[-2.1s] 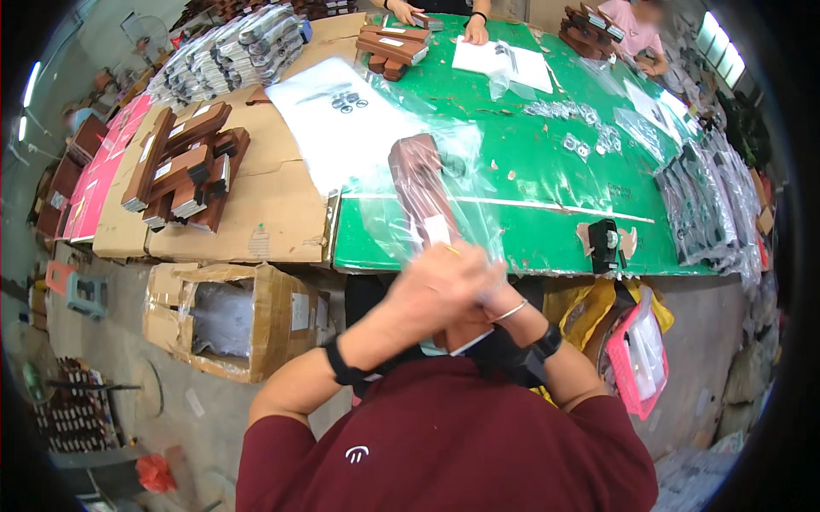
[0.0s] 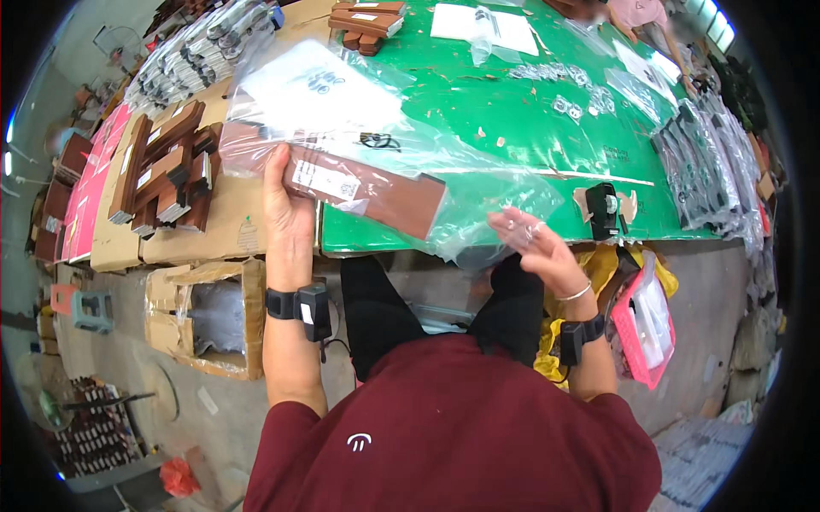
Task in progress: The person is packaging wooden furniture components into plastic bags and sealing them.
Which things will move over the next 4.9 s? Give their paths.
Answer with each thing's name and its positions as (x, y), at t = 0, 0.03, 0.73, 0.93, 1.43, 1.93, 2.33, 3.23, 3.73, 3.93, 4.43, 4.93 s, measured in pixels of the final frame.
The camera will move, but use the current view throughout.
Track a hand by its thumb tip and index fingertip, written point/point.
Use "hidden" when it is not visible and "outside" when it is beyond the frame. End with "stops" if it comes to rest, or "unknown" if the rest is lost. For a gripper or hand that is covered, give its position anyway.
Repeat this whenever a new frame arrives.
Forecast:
brown wooden piece with white label: (336, 183) (335, 182) (332, 187) (338, 187) (388, 195) (389, 201) (400, 207) (413, 214) (413, 214) (409, 214) (409, 210) (416, 214)
clear plastic bag with printed symbols: (378, 173) (378, 172) (384, 173) (387, 171) (430, 168) (423, 176) (428, 180) (424, 187) (422, 176) (425, 179) (431, 179) (427, 184)
left hand: (286, 145)/(288, 135) (285, 146)/(287, 136) (276, 162)/(283, 155) (283, 165)/(292, 154) (350, 182)/(349, 178) (313, 221)/(322, 221) (323, 184)/(305, 190) (303, 172)/(307, 177) (300, 167)/(296, 160) (440, 186)/(437, 162) (465, 188)/(461, 153) (509, 195)/(495, 189)
right hand: (521, 250)/(505, 208) (513, 260)/(502, 210) (512, 182)/(488, 182) (486, 191)/(473, 183) (550, 170)/(556, 152) (450, 216)/(432, 171) (463, 214)/(436, 174) (501, 106)/(509, 99) (510, 142)/(509, 127) (475, 197)/(475, 163) (511, 173)/(540, 149) (532, 164)/(538, 166)

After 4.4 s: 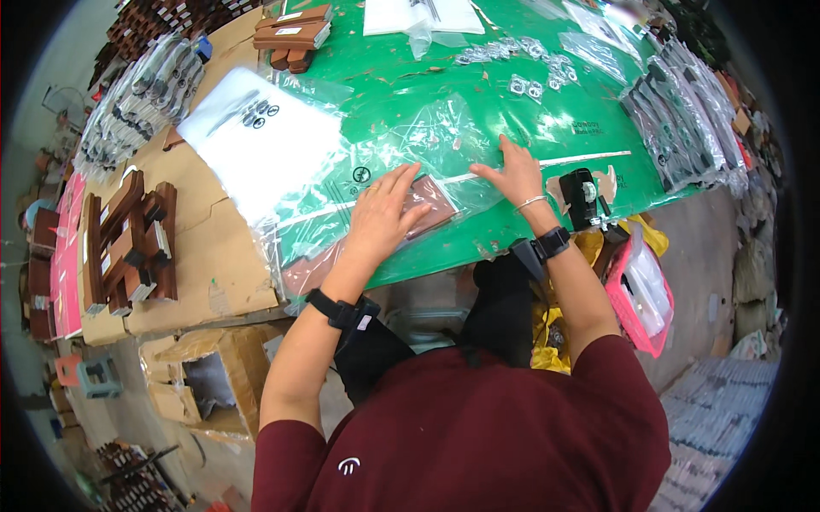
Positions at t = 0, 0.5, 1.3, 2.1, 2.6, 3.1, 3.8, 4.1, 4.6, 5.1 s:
brown wooden piece with white label: (372, 236) (380, 234) (375, 239) (378, 247) (377, 236) (375, 233) (377, 250) (378, 251) (372, 246) (376, 243)
clear plastic bag with printed symbols: (388, 195) (386, 196) (393, 194) (365, 211) (363, 207) (361, 203) (365, 221) (367, 219) (364, 214) (375, 230)
left hand: (425, 205)/(413, 166) (475, 198)/(458, 194) (435, 181)/(444, 152) (362, 157)/(348, 133) (409, 188)/(419, 185) (410, 206)/(409, 197) (411, 221)/(410, 209) (413, 222)/(410, 212) (419, 227)/(407, 215) (389, 230)/(396, 218)
right hand: (473, 171)/(501, 138) (495, 153)/(502, 154) (484, 161)/(498, 161) (397, 210)/(402, 205) (396, 259)/(389, 231) (455, 145)/(443, 127) (385, 141)/(387, 130) (404, 144)/(431, 146) (389, 148)/(400, 144) (440, 214)/(440, 208)

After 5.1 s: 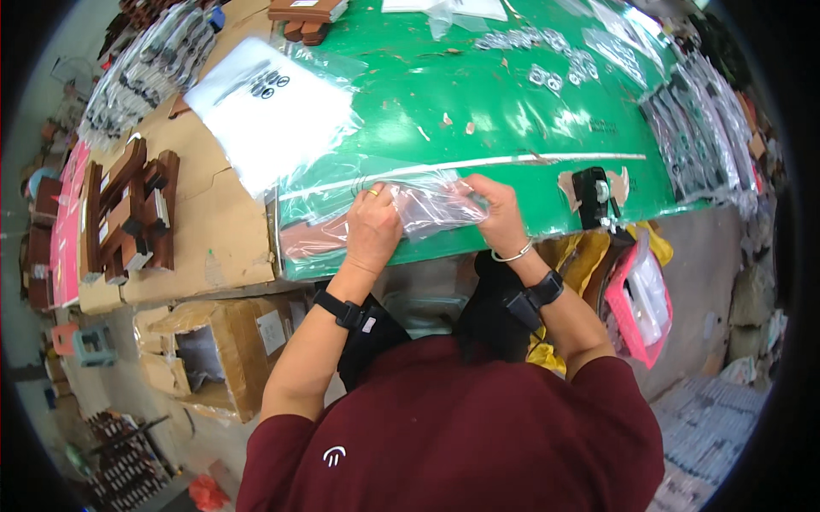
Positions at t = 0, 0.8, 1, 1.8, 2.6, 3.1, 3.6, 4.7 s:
left hand: (397, 212)/(405, 201) (420, 214)/(434, 163) (385, 217)/(393, 198) (378, 233)/(412, 177) (424, 193)/(410, 175) (417, 196)/(416, 183) (410, 190)/(413, 180) (435, 231)/(427, 200)
right hand: (450, 200)/(451, 194) (444, 218)/(441, 205) (442, 219)/(438, 207) (446, 220)/(451, 218) (446, 197)/(453, 181) (445, 211)/(455, 185) (449, 200)/(451, 182) (452, 195)/(455, 189)

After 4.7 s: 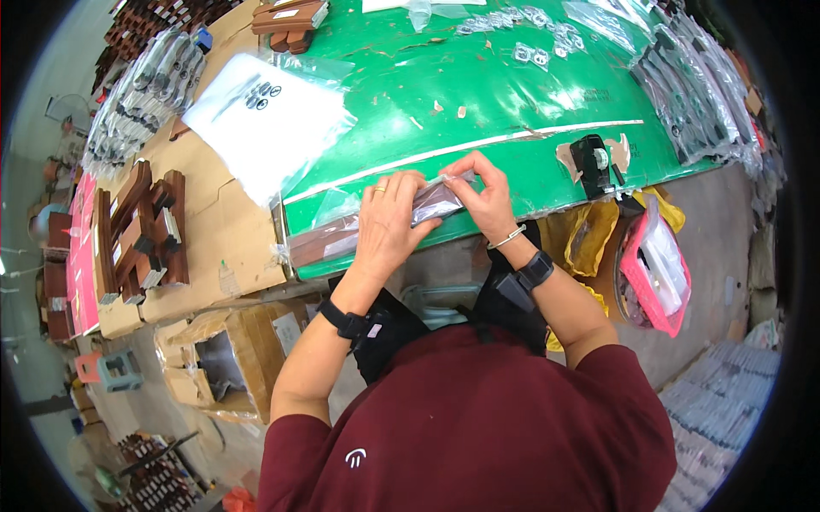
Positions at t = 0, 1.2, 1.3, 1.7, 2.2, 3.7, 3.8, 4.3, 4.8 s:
brown wooden piece with white label: (379, 223) (432, 207) (442, 204) (449, 196) (452, 195) (456, 213) (456, 213) (454, 200) (455, 191)
clear plastic bag with printed symbols: (379, 219) (432, 203) (442, 200) (449, 193) (452, 192) (454, 208) (455, 209) (454, 197) (454, 188)
left hand: (436, 217)/(423, 187) (475, 206)/(476, 186) (487, 205)/(489, 185) (492, 198)/(492, 180) (491, 196)/(491, 178) (511, 215)/(513, 209) (510, 213)/(512, 205) (505, 198)/(514, 163) (505, 196)/(511, 165)
right hand: (449, 180)/(451, 174) (594, 178)/(612, 169) (588, 176)/(606, 168) (584, 172)/(601, 163) (607, 212)/(610, 204) (530, 192)/(536, 195) (528, 197)/(536, 194) (520, 195)/(535, 188) (521, 194)/(535, 154)

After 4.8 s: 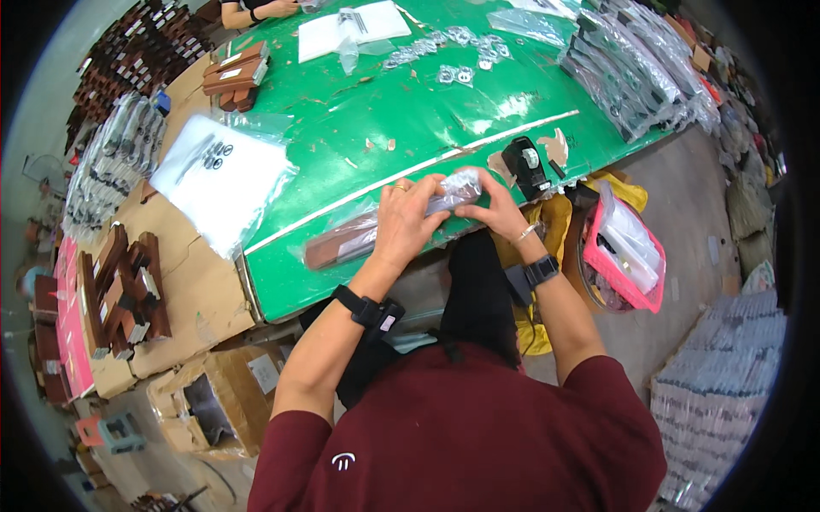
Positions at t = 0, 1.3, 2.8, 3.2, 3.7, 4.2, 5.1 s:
brown wooden piece with white label: (396, 219) (340, 229) stops
clear plastic bag with printed symbols: (395, 216) (338, 228) (345, 217) stops
left hand: (444, 215)/(443, 184) (302, 288)/(293, 218) (338, 179)/(339, 175) (352, 203)/(349, 196) (346, 190)/(346, 189) (320, 208)/(317, 205) (367, 207)/(350, 183)
right hand: (460, 210)/(469, 169) (399, 164)/(395, 170) (411, 169)/(407, 158) (410, 187)/(414, 175) (397, 172)/(400, 172) (398, 163)/(407, 160) (408, 170)/(412, 170)

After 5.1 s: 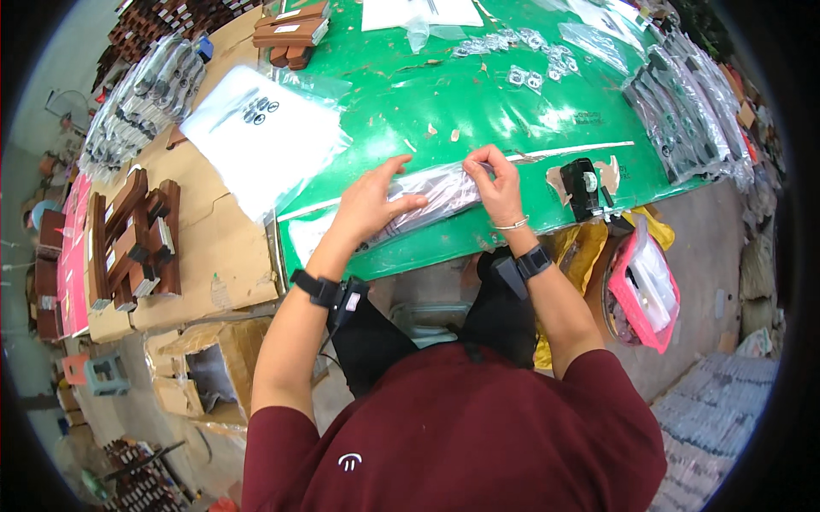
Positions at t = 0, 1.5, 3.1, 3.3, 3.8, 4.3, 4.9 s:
brown wooden piece with white label: (389, 209) (393, 209) (400, 216) (395, 215) (405, 217) stops
clear plastic bag with printed symbols: (389, 206) (393, 209) (400, 216) (395, 215) (407, 217) stops
left hand: (419, 195)/(403, 167) (437, 200)/(426, 199) (458, 215)/(467, 196) (453, 213)/(462, 194) stops
right hand: (465, 166)/(469, 167) (469, 189)/(476, 188) (474, 185)/(472, 175) (475, 185)/(472, 170) (576, 202)/(596, 191) (598, 218)/(603, 211) (565, 231)/(566, 235)

